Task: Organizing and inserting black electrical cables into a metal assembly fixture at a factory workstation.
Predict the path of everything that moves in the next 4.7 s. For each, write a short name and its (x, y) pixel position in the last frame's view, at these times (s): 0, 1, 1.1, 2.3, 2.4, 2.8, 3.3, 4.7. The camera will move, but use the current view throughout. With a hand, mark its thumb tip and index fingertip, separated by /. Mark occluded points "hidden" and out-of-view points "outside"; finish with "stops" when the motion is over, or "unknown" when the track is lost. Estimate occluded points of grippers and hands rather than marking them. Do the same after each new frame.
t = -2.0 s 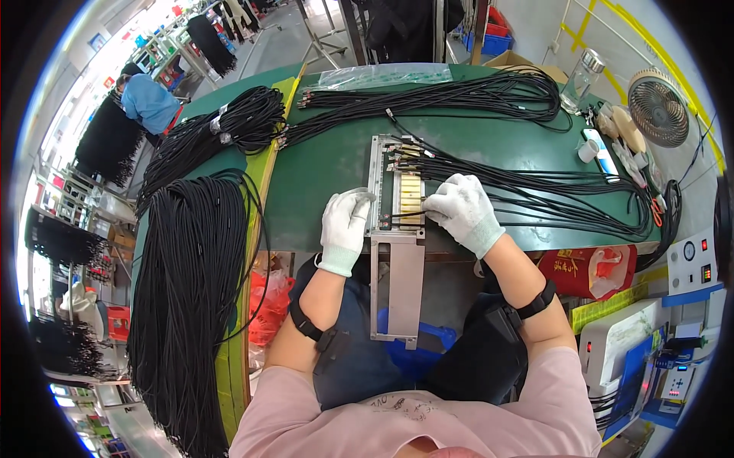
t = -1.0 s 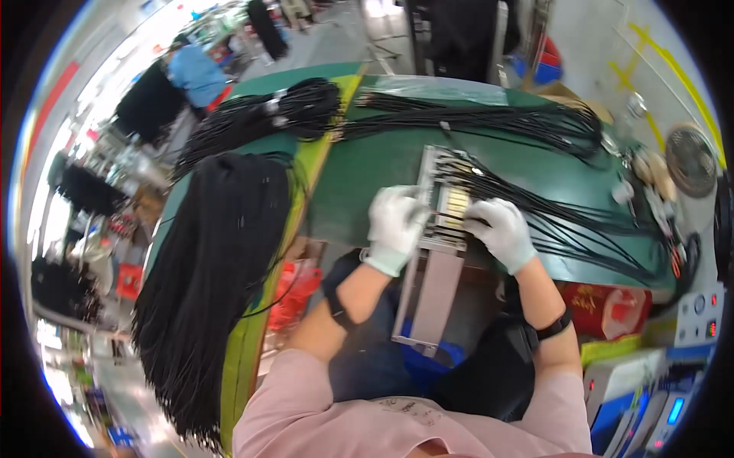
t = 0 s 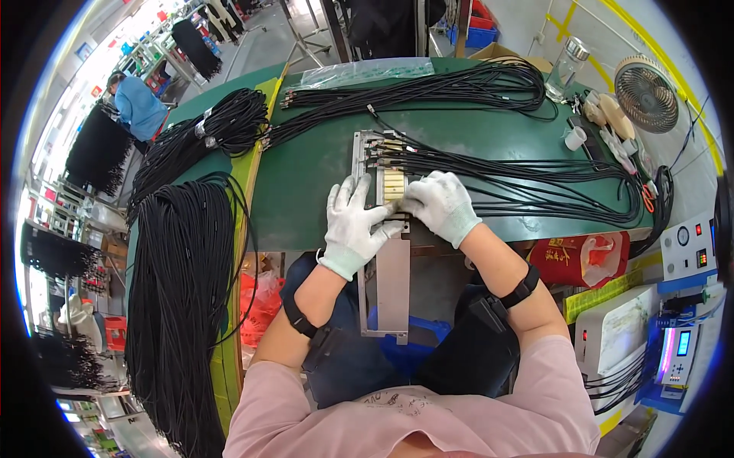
black cable with metal connector: hidden hidden hidden (516, 176) (518, 177) (529, 193) (532, 194) (518, 196)
left hand: (394, 219)/(391, 203) (327, 195)/(326, 188) (342, 192)/(338, 180) (382, 213)/(383, 198) (378, 206)/(376, 193) (330, 181)/(328, 171) (321, 174)/(321, 168) (337, 186)/(341, 178)
right hand: (406, 204)/(414, 198) (383, 201)/(388, 196) (405, 198)/(410, 194) (417, 170)/(423, 163) (420, 170)/(424, 163) (385, 181)/(389, 178) (374, 189)/(377, 179) (411, 183)/(411, 179)

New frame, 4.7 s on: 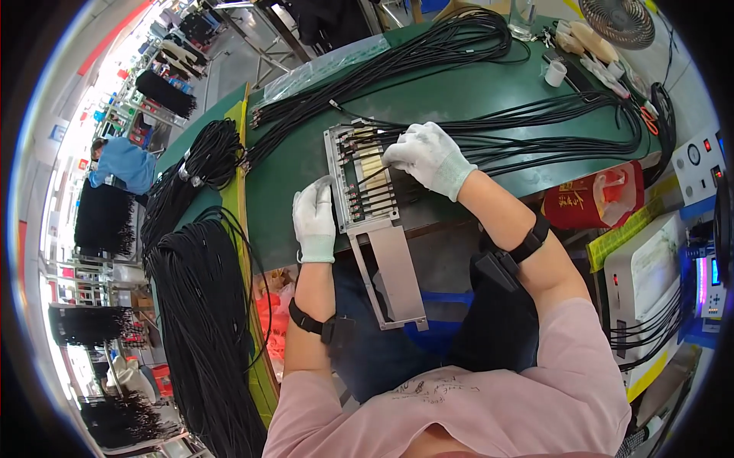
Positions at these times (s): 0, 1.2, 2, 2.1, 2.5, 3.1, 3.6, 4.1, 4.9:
black cable with metal connector: hidden (490, 132) (499, 140) (496, 138) (501, 140) (508, 153) hidden hidden hidden
black cable with metal connector: hidden hidden hidden hidden hidden (493, 125) (495, 134) (496, 139) (483, 144)
left hand: (323, 188)/(326, 178) (308, 180)/(308, 168) (324, 181)/(322, 173) (325, 180)/(324, 172) (330, 183)/(330, 173) (377, 191)/(373, 177) (322, 174)/(320, 169) (352, 178)/(349, 169) (351, 175)/(356, 177)
right hand: (394, 165)/(393, 162) (372, 166)/(376, 157) (394, 160)/(385, 156) (396, 158)/(386, 154) (401, 160)/(394, 156) (396, 142)/(395, 138) (370, 159)/(374, 151) (374, 175)/(369, 164) (367, 181)/(359, 166)

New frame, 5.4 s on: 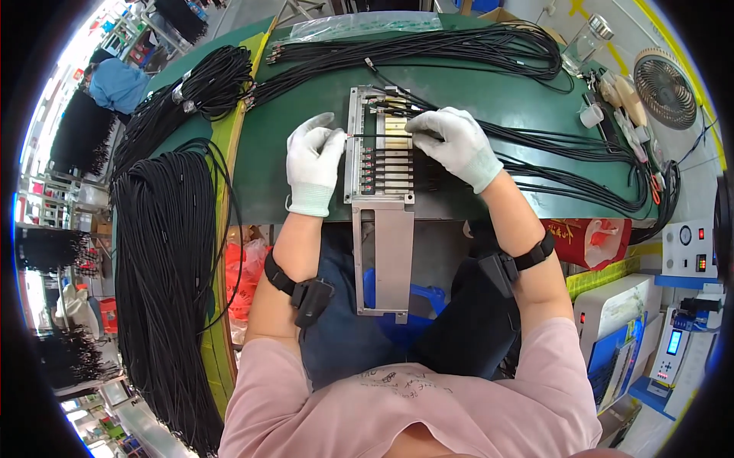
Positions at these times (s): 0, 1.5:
black cable with metal connector: (522, 160) (544, 170)
black cable with metal connector: (528, 134) (549, 145)
left hand: (341, 135)/(343, 138) (387, 159)/(387, 142)
right hand: (415, 142)/(414, 133) (434, 127)/(440, 116)

